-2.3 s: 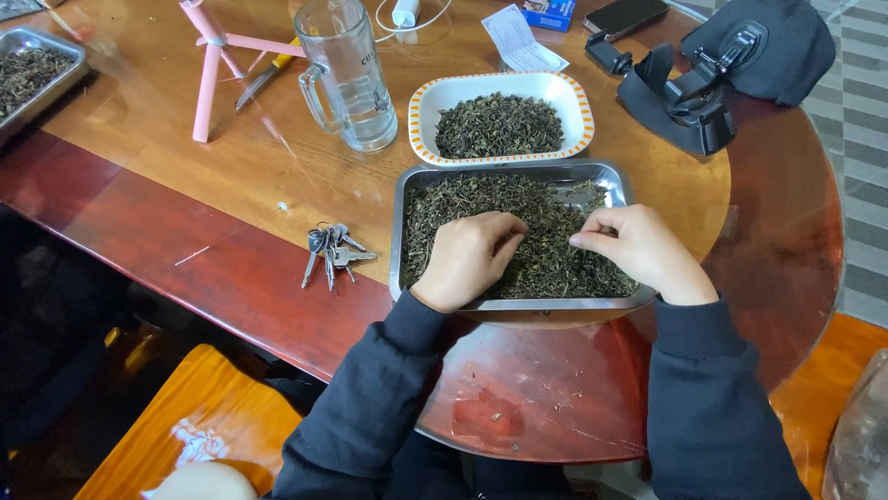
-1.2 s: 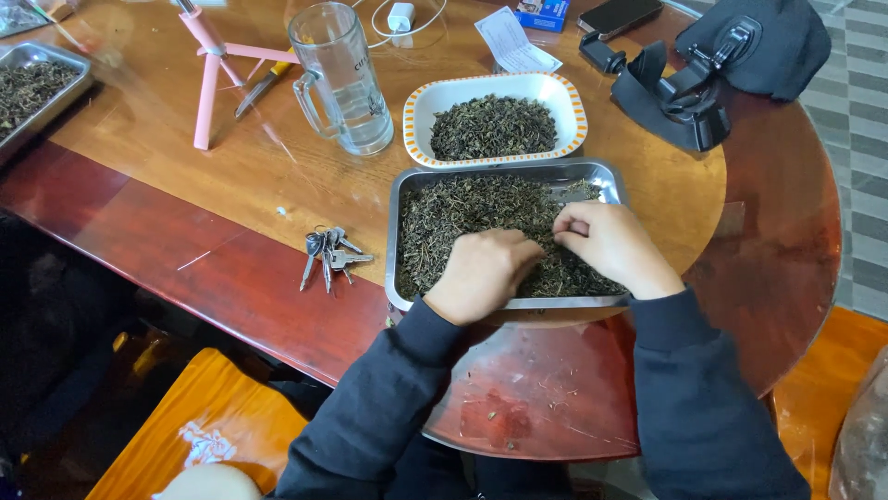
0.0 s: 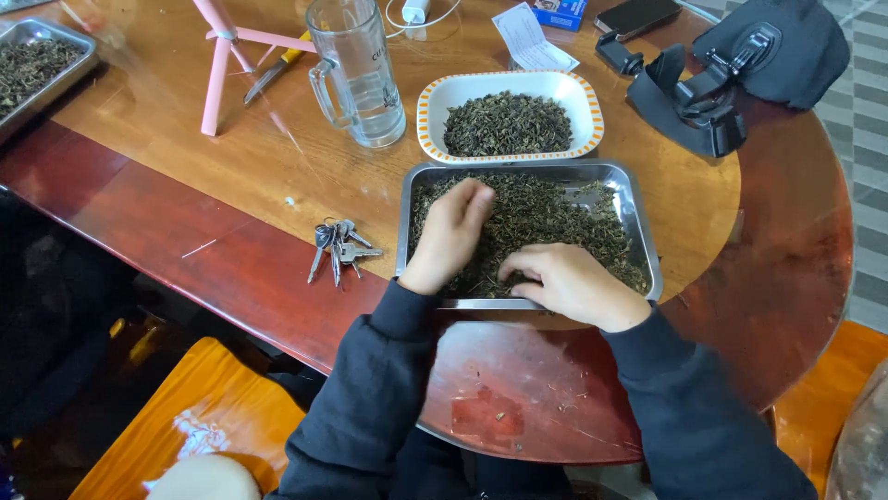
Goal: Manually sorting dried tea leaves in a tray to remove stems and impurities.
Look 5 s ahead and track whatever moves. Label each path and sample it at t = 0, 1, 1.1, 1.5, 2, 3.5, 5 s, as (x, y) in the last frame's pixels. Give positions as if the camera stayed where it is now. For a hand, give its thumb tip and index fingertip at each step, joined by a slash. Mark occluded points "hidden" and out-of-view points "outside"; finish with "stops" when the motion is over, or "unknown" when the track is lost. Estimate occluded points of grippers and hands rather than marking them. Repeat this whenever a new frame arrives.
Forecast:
left hand: (487, 190)/(492, 203) (467, 196)/(447, 194) (465, 195)/(452, 188) (471, 199)/(467, 190) (476, 207)/(483, 198) (470, 200)/(481, 195) (494, 271)/(497, 255)
right hand: (515, 284)/(501, 270) (540, 243)/(528, 225) (528, 270)/(505, 258) (509, 269)/(502, 270) (541, 237)/(528, 225) (513, 230)/(515, 243) (583, 193)/(579, 199)

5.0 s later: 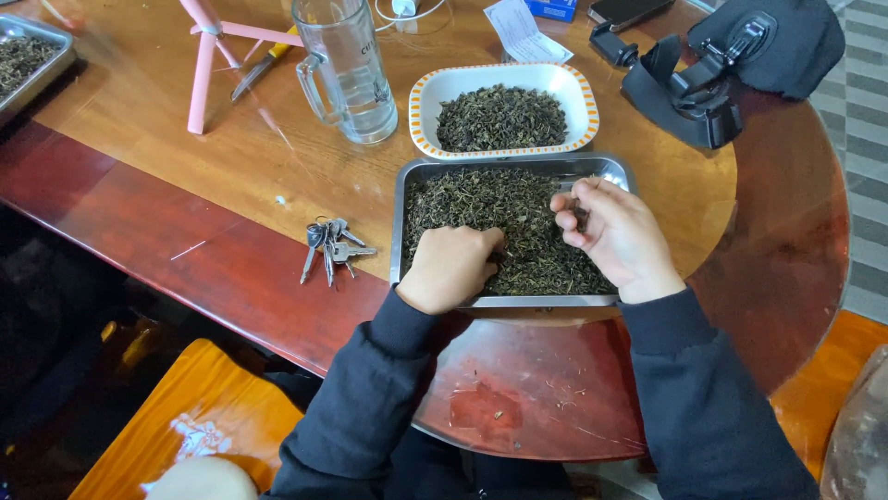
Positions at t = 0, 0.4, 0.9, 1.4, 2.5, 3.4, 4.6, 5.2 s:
left hand: (490, 267)/(493, 251) (478, 226)/(474, 224) (488, 249)/(488, 245) (480, 226)/(480, 223) (451, 190)/(451, 190) (462, 191)/(477, 199) (513, 265)/(509, 269) (460, 182)/(465, 188)
right hand: (580, 187)/(576, 193) (539, 222)/(531, 224) (515, 249)/(515, 249) (538, 235)/(530, 238) (574, 199)/(573, 193) (530, 265)/(525, 258) (565, 210)/(558, 217) (576, 196)/(569, 196)

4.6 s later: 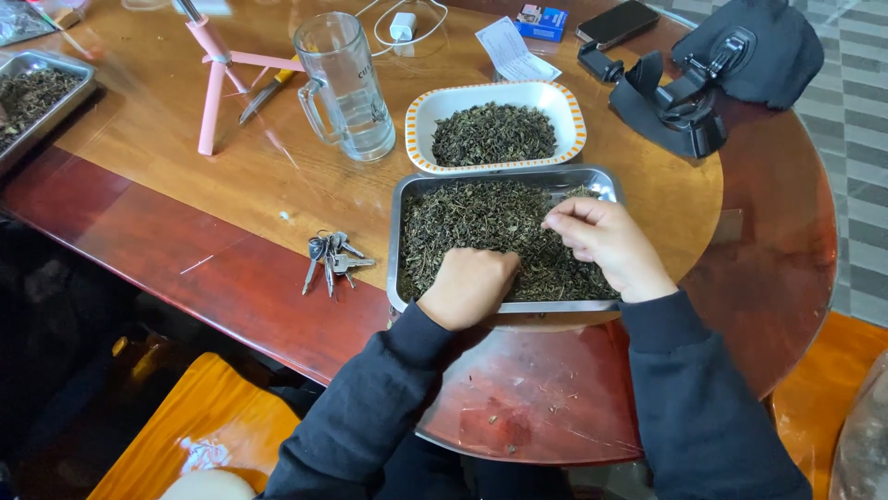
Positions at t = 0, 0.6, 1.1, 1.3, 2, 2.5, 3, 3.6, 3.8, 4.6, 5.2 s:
left hand: (506, 273)/(501, 277) (452, 194)/(456, 199) (461, 198)/(465, 205) (464, 200)/(466, 207) (510, 269)/(511, 256) (490, 238)/(493, 236) (484, 230)/(484, 231) (484, 225)/(480, 234) (472, 209)/(480, 230) (455, 195)/(462, 218) (484, 242)/(489, 232)
right hand: (552, 219)/(547, 225) (563, 206)/(557, 205) (533, 257)/(521, 245) (535, 247)/(531, 243) (569, 209)/(559, 198) (570, 204)/(559, 198) (516, 261)/(508, 246) (537, 232)/(538, 233) (543, 229)/(541, 238) (537, 275)/(534, 269) (550, 216)/(543, 210)

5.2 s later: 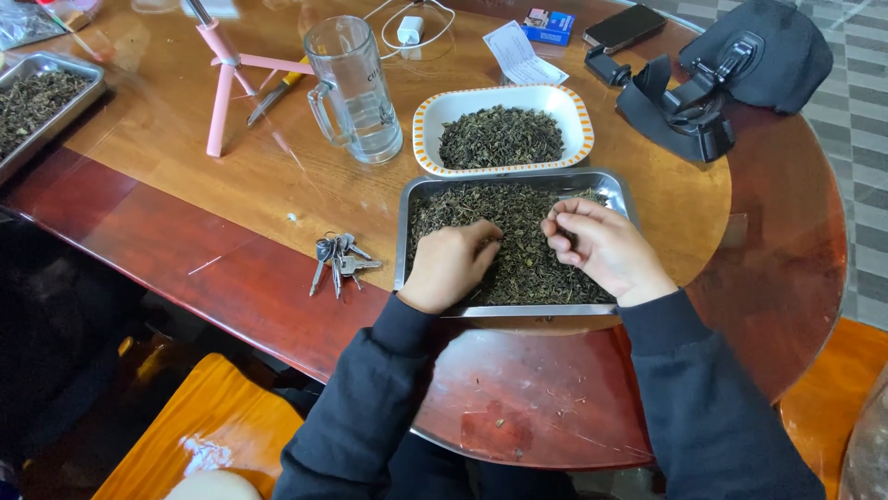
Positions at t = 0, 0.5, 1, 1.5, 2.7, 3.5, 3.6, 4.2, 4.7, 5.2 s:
left hand: (491, 245)/(497, 235) (482, 233)/(483, 226) (456, 201)/(454, 202) (460, 217)/(469, 210) (461, 199)/(473, 203) (430, 189)/(426, 203) (432, 186)/(435, 202) (471, 231)/(474, 230) (478, 225)/(467, 236) (462, 190)/(458, 224)
right hand: (559, 219)/(552, 213) (532, 230)/(524, 225) (510, 247)/(506, 240) (538, 227)/(536, 223) (493, 261)/(487, 246) (526, 241)/(520, 248) (527, 239)/(519, 242) (532, 233)/(521, 237) (532, 235)/(521, 238) (535, 234)/(529, 222)

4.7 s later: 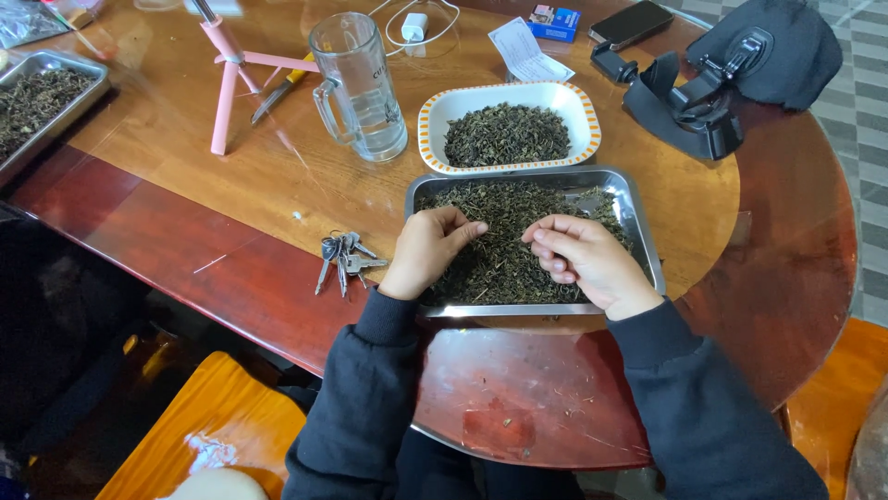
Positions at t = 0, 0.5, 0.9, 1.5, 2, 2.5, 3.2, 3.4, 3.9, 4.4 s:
left hand: (481, 226)/(470, 236) (465, 190)/(461, 224) (470, 194)/(467, 227) (471, 197)/(472, 227) (525, 249)/(525, 242) (513, 245)/(512, 239) (499, 229)/(494, 224) (501, 231)/(501, 230) (479, 206)/(485, 210) (455, 195)/(463, 202)
right hand: (536, 236)/(525, 239) (539, 234)/(533, 222) (547, 225)/(545, 219) (562, 223)/(560, 214) (566, 208)/(566, 208) (549, 245)/(539, 233) (562, 226)/(560, 220) (558, 231)/(556, 222) (562, 225)/(554, 221) (519, 274)/(514, 265)

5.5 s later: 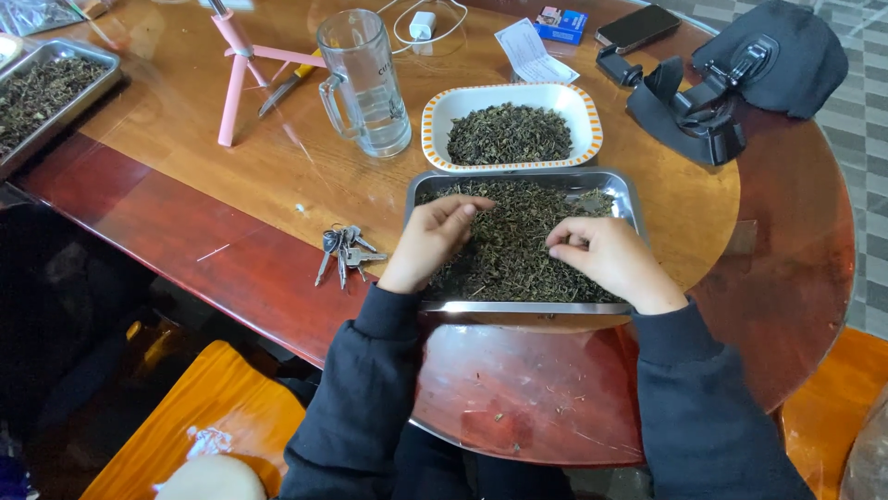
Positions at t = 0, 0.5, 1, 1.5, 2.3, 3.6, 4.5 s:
left hand: (470, 207)/(491, 203) (476, 229)/(477, 229) (463, 214)/(472, 212) (448, 207)/(458, 206) (490, 246)/(491, 244) (474, 218)/(478, 226) (472, 210)/(472, 231)
right hand: (558, 249)/(549, 247) (564, 225)/(560, 225) (562, 222)/(554, 220) (531, 251)/(518, 242) (557, 226)/(540, 229) (549, 230)/(536, 233) (506, 244)/(503, 241)

